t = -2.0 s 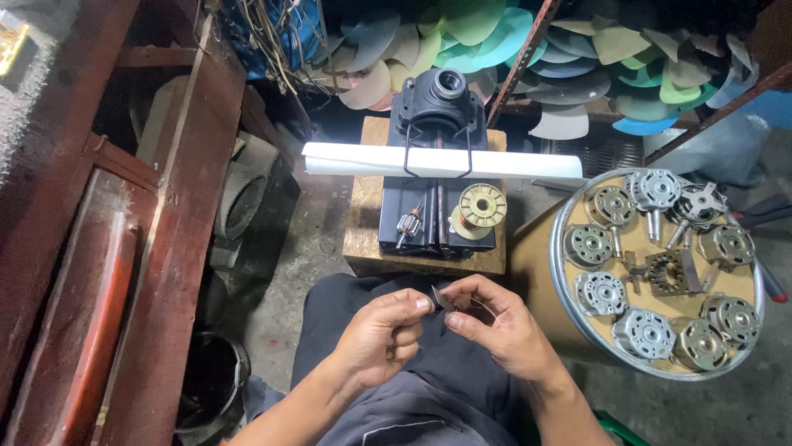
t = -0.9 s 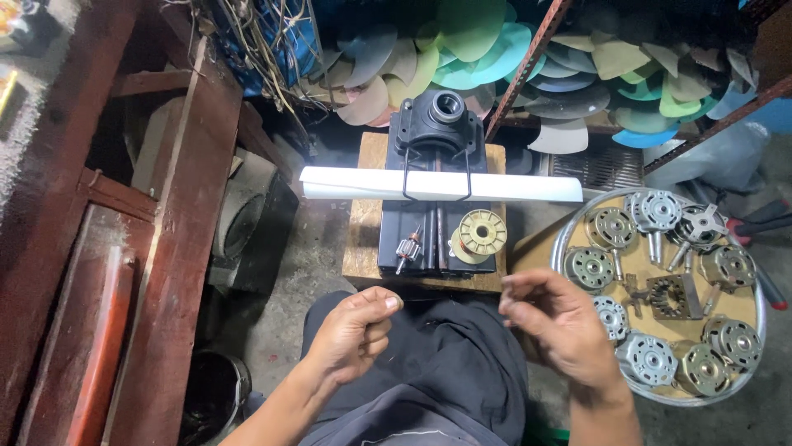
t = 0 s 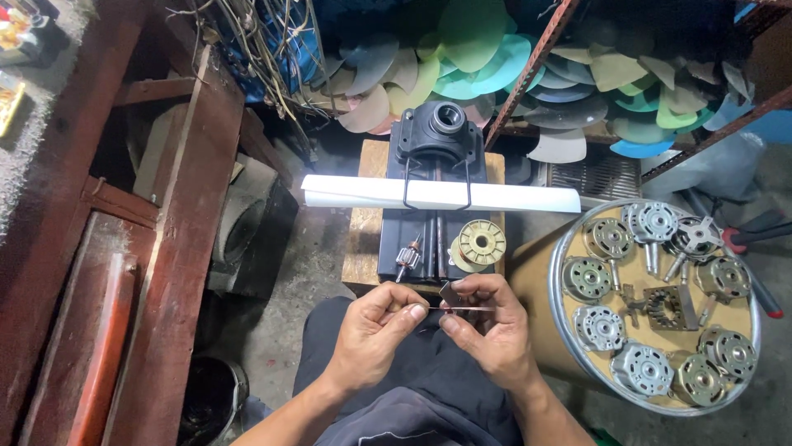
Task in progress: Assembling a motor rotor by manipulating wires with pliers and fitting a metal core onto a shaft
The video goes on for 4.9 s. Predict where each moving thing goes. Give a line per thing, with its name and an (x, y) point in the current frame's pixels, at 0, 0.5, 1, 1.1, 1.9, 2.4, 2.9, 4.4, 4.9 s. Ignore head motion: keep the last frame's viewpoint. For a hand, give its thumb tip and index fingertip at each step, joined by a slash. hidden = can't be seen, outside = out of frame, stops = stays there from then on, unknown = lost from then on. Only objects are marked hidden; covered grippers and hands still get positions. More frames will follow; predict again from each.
red-handled utility knife: (453, 296) (458, 323) (519, 373) (543, 379) (477, 444) (474, 444) (516, 424) (514, 266) (602, 393)
thin copper wire piece: (460, 308) (479, 317) (446, 320) (408, 300) (425, 318) (430, 329) (442, 315) hidden (426, 290)
left hand: (420, 309)/(423, 313) (424, 322)/(426, 328) (391, 318)/(394, 323) (375, 314)/(379, 312) (408, 330)/(411, 323) (415, 339)/(418, 337) (407, 320)/(412, 322) (413, 285)/(412, 287) (426, 296)/(415, 304)
right hand: (445, 322)/(457, 291) (451, 330)/(459, 305) (505, 337)/(516, 317) (543, 322)/(556, 300) (452, 348)/(452, 339) (445, 346)/(436, 326) (490, 332)/(479, 316) (458, 247)/(462, 231) (434, 293)/(429, 283)

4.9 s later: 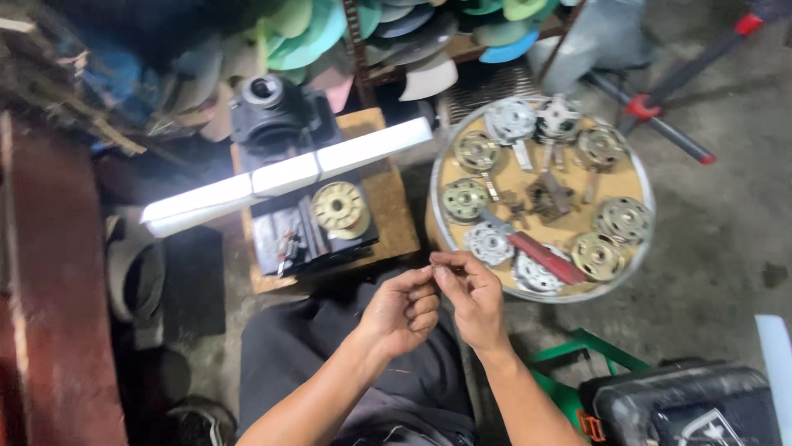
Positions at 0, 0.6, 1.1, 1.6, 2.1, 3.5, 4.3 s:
thin copper wire piece: (433, 265) (429, 284) (428, 288) (426, 292) (424, 297) hidden hidden
small motor rotor with shaft: (290, 249) (290, 249) (377, 239) (379, 240) (364, 300) (387, 321) (388, 309)
left hand: (432, 271)/(422, 279) (330, 254)/(340, 242) (394, 244)/(373, 230) (393, 239)/(379, 229) (407, 280)/(402, 257) (412, 312)/(402, 291) (409, 299)/(402, 276)
right hand: (441, 267)/(436, 259) (439, 290)/(437, 288) (430, 298)/(428, 295) (436, 298)/(435, 294) (450, 303)/(444, 300) (431, 322)/(425, 318) (440, 309)/(437, 303)

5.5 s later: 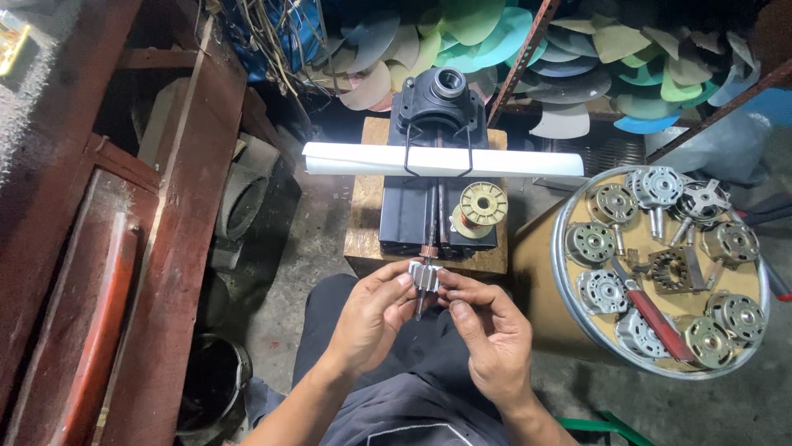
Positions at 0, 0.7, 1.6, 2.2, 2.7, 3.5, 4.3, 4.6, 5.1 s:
left hand: (411, 277)/(425, 264) (415, 286)/(422, 260) (409, 285)/(430, 272) (408, 290)/(429, 274) (408, 288)/(429, 273) (419, 294)/(411, 271) (420, 293)/(410, 268) (427, 297)/(407, 268) (422, 295)/(421, 270)

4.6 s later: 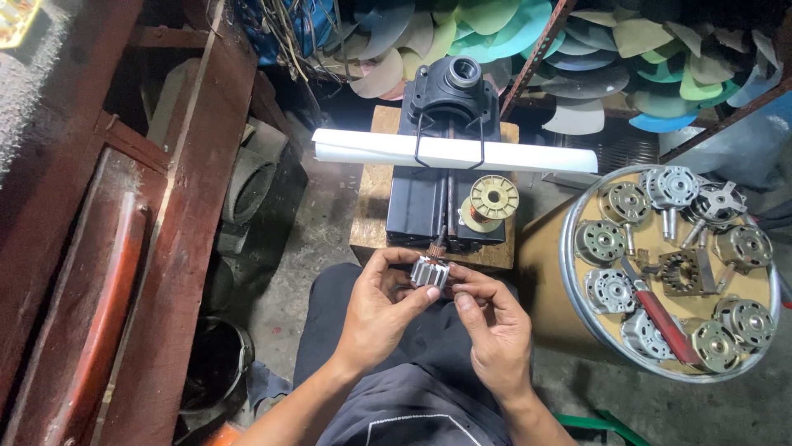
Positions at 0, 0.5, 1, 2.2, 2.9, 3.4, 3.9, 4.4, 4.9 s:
thin copper wire piece: hidden hidden hidden hidden (452, 275) (438, 295) hidden hidden hidden
small motor rotor with shaft: (429, 274) (437, 271) (439, 272) (434, 279) (425, 274) (408, 281) (407, 278) (403, 264) (415, 273)
left hand: (437, 291)/(418, 261) (432, 288)/(433, 263) (441, 291)/(445, 267) (447, 298)/(429, 265) (416, 283)/(422, 252) (387, 284)/(412, 256) (385, 280)/(407, 257) (385, 267)/(420, 245) (395, 274)/(422, 252)
right hand: (459, 299)/(457, 292) (461, 293)/(459, 288) (462, 288)/(460, 284) (461, 291)/(458, 288) (475, 281)/(468, 277) (453, 306)/(447, 303) (437, 316)/(432, 316) (450, 309)/(444, 306) (432, 307)/(428, 309)

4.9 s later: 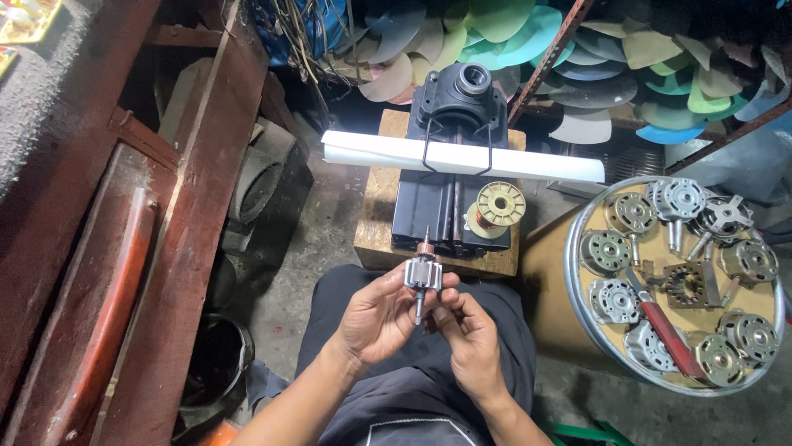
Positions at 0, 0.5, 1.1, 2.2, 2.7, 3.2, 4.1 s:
small motor rotor with shaft: (423, 274) (427, 277) (437, 287) (437, 300) (435, 304) (430, 299) (430, 298)
left hand: (403, 274)/(430, 253) (408, 278)/(435, 262) (421, 283)/(442, 265) (426, 278)/(440, 286) (429, 278)/(436, 291) (423, 271)/(429, 285) (424, 271)/(428, 283)
right hand: (438, 308)/(434, 310) (444, 308)/(443, 307) (475, 287)/(472, 279) (451, 282)/(455, 295) (451, 288)/(458, 299) (451, 288)/(447, 288) (450, 290)/(435, 283)

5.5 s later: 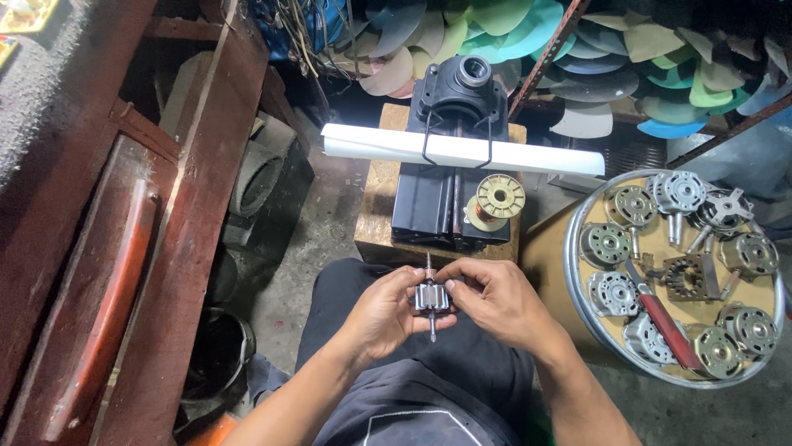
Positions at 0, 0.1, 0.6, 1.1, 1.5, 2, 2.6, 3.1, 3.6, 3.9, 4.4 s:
right hand: (451, 283)/(433, 282) (453, 284)/(435, 281) (452, 285)/(437, 285) (452, 281)/(448, 280) (450, 277)/(449, 277) (448, 277)/(451, 281) (446, 277)/(449, 280) (448, 279)/(455, 283) (445, 278)/(454, 283) (445, 277)/(451, 280) (443, 274)/(448, 276)

